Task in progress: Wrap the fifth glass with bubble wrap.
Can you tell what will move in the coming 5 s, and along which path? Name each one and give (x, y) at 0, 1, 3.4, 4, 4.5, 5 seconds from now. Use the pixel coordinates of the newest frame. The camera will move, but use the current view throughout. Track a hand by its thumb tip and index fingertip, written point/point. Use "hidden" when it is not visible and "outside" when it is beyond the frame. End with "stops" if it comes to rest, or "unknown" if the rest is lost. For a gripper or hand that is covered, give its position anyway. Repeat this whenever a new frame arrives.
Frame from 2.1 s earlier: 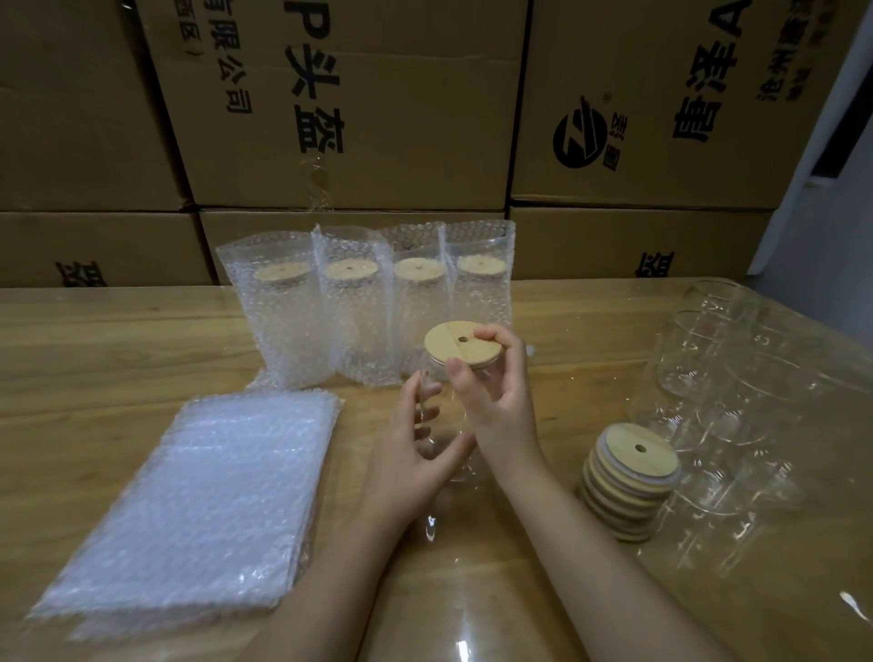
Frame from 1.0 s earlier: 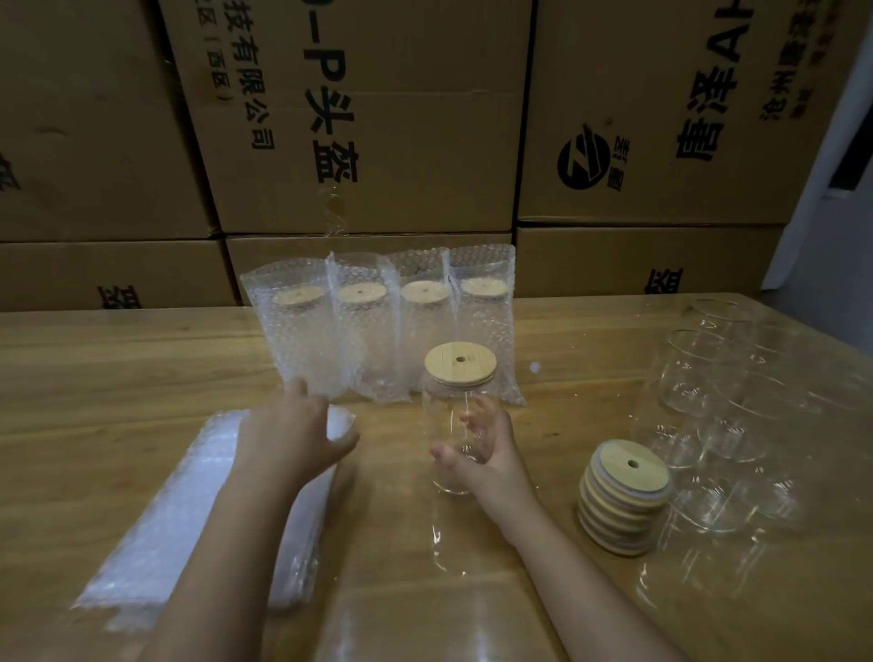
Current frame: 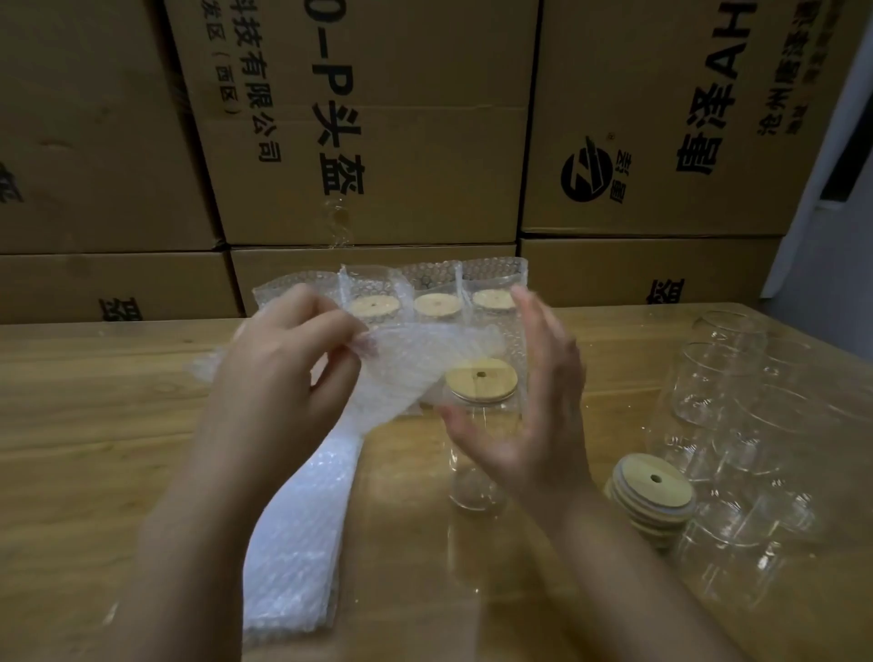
bubble wrap bag: (382, 371) (475, 371) (408, 376) (405, 415) (404, 437) (397, 430)
left hand: (347, 339)/(363, 351) (331, 311)/(351, 297) (546, 367)/(533, 378) unknown
right hand: (438, 393)/(515, 288) (532, 314)/(501, 322) (479, 372)/(479, 377) unknown

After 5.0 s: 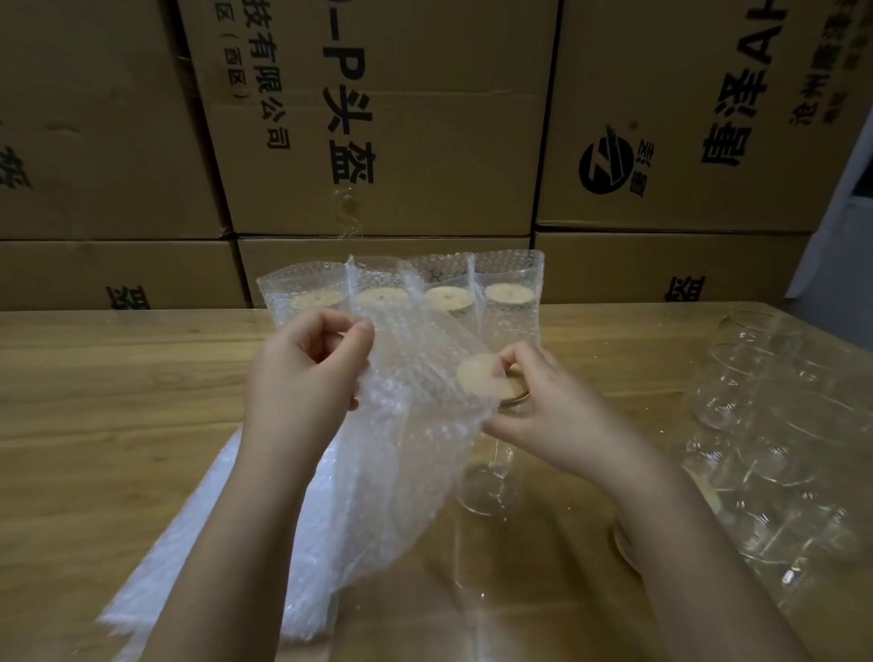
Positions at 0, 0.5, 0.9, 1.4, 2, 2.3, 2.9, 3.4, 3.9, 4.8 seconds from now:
clear drinking glass: (490, 450) (578, 253) (514, 312) (486, 408) (466, 470) (473, 465) (477, 461) (456, 451) stops
round wooden lid: (492, 377) (691, 240) (642, 255) (500, 317) (465, 392) (483, 384) (473, 386) (449, 378) (455, 384) (456, 378)
bubble wrap bag: (402, 437) (412, 439) (410, 449) (459, 430) (461, 462) (470, 459) (476, 454) (459, 430) (460, 436) (456, 430)
left hand: (362, 321)/(371, 333) (375, 324)/(373, 355) (373, 319)/(365, 351) (423, 335)/(421, 355) (435, 362)/(426, 389) (486, 408)/(478, 397) (494, 439)/(478, 426) (409, 374)/(424, 352) (418, 386)/(421, 376) (381, 383)/(396, 377)
right hand: (465, 418)/(490, 379) (614, 254)/(699, 230) (593, 299)/(629, 243) (453, 397)/(496, 318) (429, 450)/(463, 393) (452, 408)/(467, 385) (481, 352)/(475, 341) (563, 298)/(513, 319) (479, 355)/(460, 358) (542, 356)/(504, 340)

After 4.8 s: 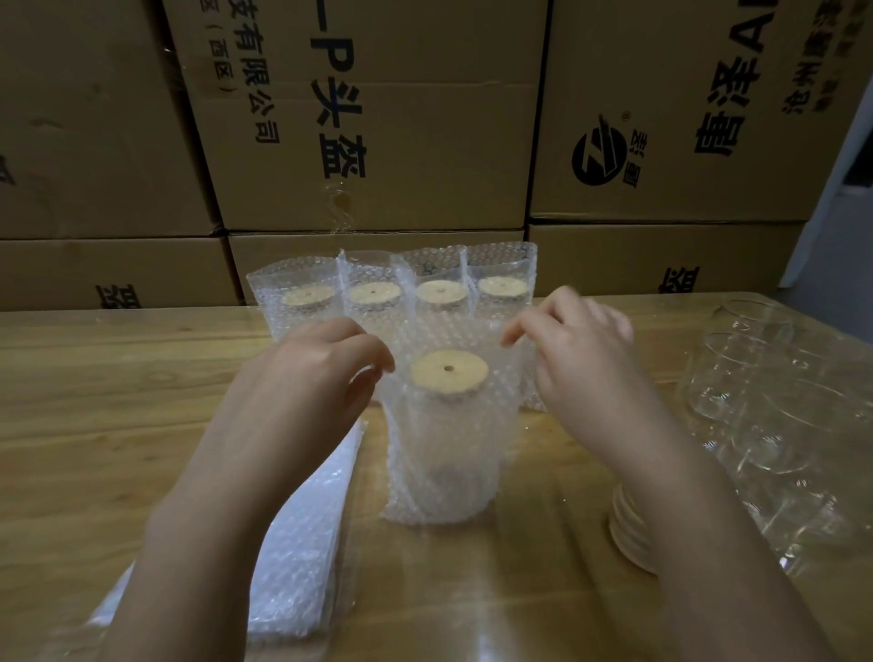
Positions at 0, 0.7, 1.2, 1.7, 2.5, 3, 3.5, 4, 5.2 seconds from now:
clear drinking glass: (449, 444) (451, 450) (451, 450) (450, 447) (453, 459) (453, 458) (467, 454) (547, 370) (560, 338)
round wooden lid: (449, 371) (454, 376) (452, 375) (451, 374) (453, 380) (454, 383) (474, 378) (572, 290) (560, 285)
bubble wrap bag: (449, 423) (454, 428) (454, 428) (450, 427) (453, 439) (453, 437) (463, 441) (547, 353) (560, 326)
left hand: (373, 378)/(388, 371) (399, 389)/(410, 385) (395, 395)/(411, 389) (363, 365)/(370, 368) (366, 349)/(372, 349) (378, 361)/(370, 353) (382, 432)/(392, 444) (392, 435)/(400, 443) (421, 440)/(426, 447)
right hand: (535, 348)/(497, 332) (536, 360)/(512, 369) (545, 364)/(480, 345) (528, 334)/(522, 337) (517, 347)/(522, 320) (452, 460)/(446, 360) (463, 429)/(464, 367) (551, 322)/(559, 282) (534, 295)/(576, 277)

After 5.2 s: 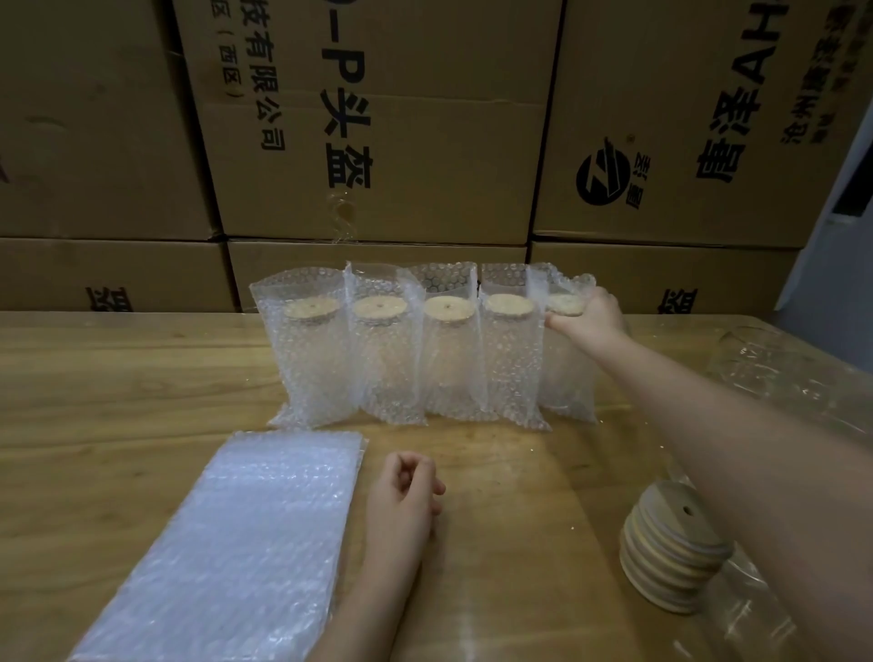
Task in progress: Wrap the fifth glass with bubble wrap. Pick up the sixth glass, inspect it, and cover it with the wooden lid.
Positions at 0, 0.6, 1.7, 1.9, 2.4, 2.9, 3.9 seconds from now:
bubble wrap bag: (565, 345) (578, 347) stops
clear drinking glass: (745, 433) (745, 433) (575, 374) (472, 450) (470, 454) (472, 473) (468, 470)
left hand: (425, 461)/(431, 469) (428, 462)/(434, 475) (415, 440)/(434, 438) (386, 428)/(421, 422) (407, 438)/(410, 432) (433, 445)/(404, 413) (404, 435)/(375, 403)
right hand: (541, 314)/(582, 296) (578, 321)/(610, 288) (583, 372)/(557, 368) (523, 437)/(512, 423) (503, 450)/(512, 419) (512, 445)/(521, 409) (518, 440)/(501, 453)

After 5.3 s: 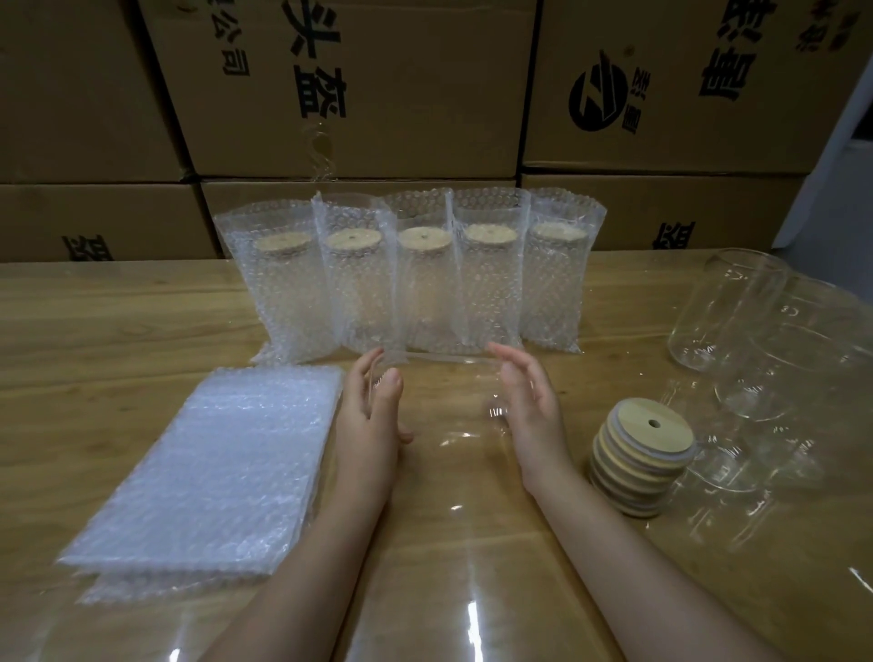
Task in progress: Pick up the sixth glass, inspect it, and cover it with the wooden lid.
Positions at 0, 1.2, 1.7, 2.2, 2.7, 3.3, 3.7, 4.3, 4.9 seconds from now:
clear drinking glass: (439, 393) (446, 390) (455, 380) (448, 397) (489, 398) (428, 385) (428, 384) (450, 397) (446, 395)
left hand: (396, 370)/(388, 342) (367, 361)/(390, 354) (387, 370)/(389, 344) (395, 369)/(396, 350) (496, 442)/(478, 373) (412, 358)/(430, 353) (392, 361)/(434, 349) (436, 370)/(411, 330) (458, 396)/(418, 334)
right hand: (494, 362)/(488, 346) (499, 373)/(500, 344) (494, 363)/(515, 339) (512, 364)/(500, 336) (539, 355)/(503, 346) (420, 408)/(437, 332) (415, 416)/(397, 371) (459, 378)/(483, 330) (458, 381)/(483, 337)

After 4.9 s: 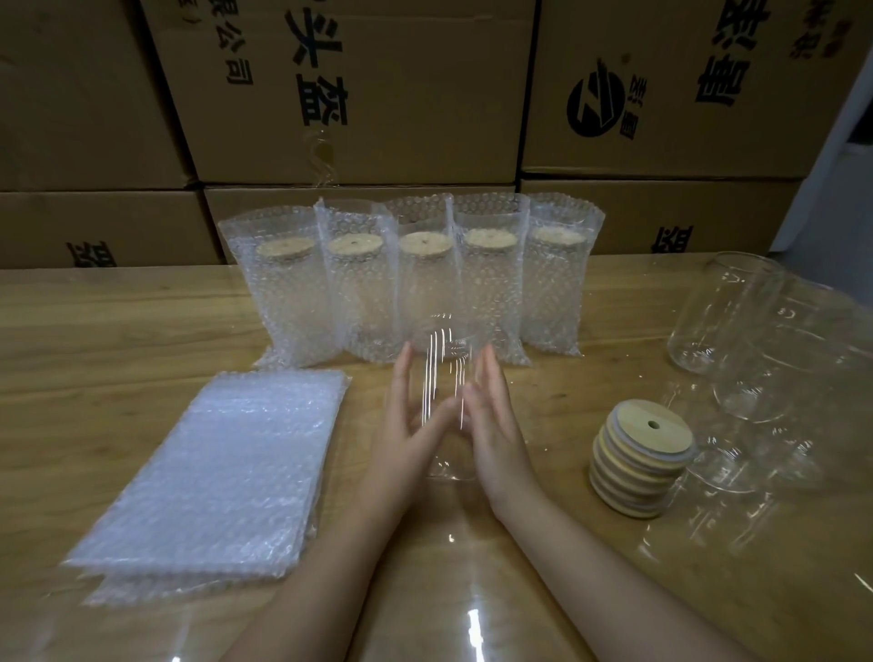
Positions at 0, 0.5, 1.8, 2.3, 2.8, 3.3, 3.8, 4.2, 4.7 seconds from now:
clear drinking glass: (447, 399) (463, 434) (461, 400) (461, 399) (431, 383) (447, 390) (450, 394) stops
round wooden lid: (653, 427) (653, 427) (653, 427) (653, 427) (642, 419) (630, 412) (452, 290) (453, 317) (453, 319)
left hand: (459, 399)/(419, 338) (454, 409)/(493, 403) (475, 422)/(446, 345) (459, 419)/(439, 348) (481, 409)/(408, 335) (484, 439)/(426, 351) (494, 443)/(432, 356) stops
right hand: (459, 384)/(483, 340) (496, 364)/(484, 342) (532, 366)/(487, 351) (474, 385)/(474, 331) (577, 424)/(575, 355) (609, 427)/(587, 376) (434, 323)/(461, 266) (440, 350)/(441, 318) (435, 331)/(443, 321)

